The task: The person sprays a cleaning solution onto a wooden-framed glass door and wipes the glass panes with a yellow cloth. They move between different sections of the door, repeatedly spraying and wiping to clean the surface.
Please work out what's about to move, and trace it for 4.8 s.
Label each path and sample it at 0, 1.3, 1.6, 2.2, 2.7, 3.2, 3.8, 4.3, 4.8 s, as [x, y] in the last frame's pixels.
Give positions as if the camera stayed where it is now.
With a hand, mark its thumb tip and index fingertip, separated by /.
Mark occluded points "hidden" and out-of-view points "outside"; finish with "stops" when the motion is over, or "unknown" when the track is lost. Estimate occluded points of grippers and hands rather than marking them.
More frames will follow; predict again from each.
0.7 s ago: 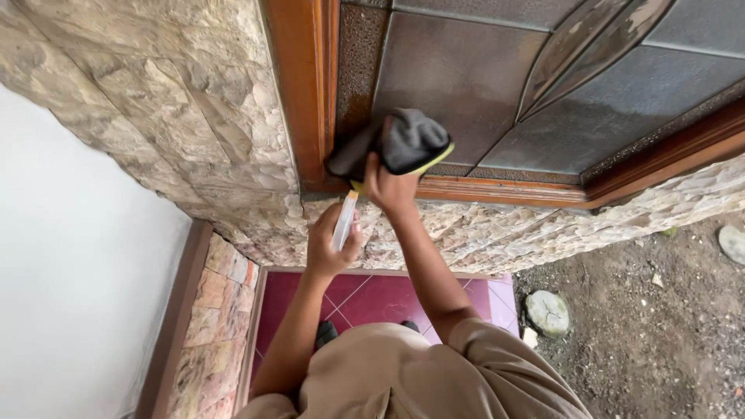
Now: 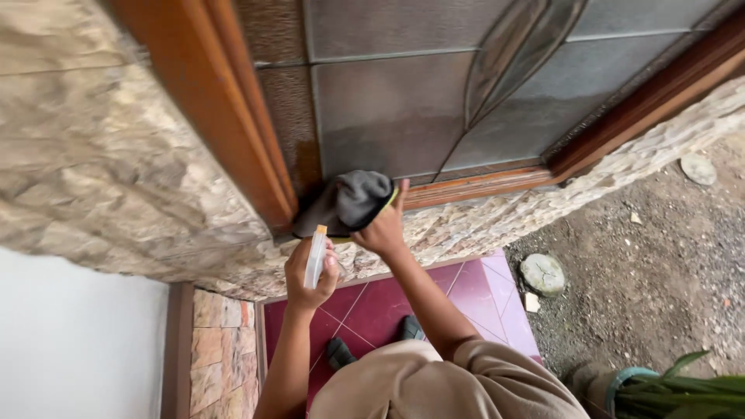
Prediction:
small clear spray bottle with orange nozzle: [315, 258] [576, 142] [535, 167] [463, 207] [321, 259] [322, 267] [382, 260] [406, 257] [410, 252]
yellow and gray cleaning cloth: [353, 203] [586, 127] [592, 119] [489, 148] [408, 152] [377, 216] [416, 208] [425, 208] [434, 201]
left hand: [331, 255]/[329, 248] [581, 153]/[576, 129] [549, 172]/[541, 161] [481, 206]/[476, 202] [336, 259]/[335, 250] [334, 268]/[331, 261] [394, 256]/[385, 255] [420, 253]/[408, 255] [423, 248]/[413, 248]
right hand: [348, 224]/[347, 203] [538, 152]/[576, 109] [538, 137]/[580, 93] [475, 176]/[484, 150] [383, 167]/[377, 156] [380, 225]/[375, 221] [424, 218]/[411, 216] [433, 224]/[423, 219] [447, 220]/[434, 213]

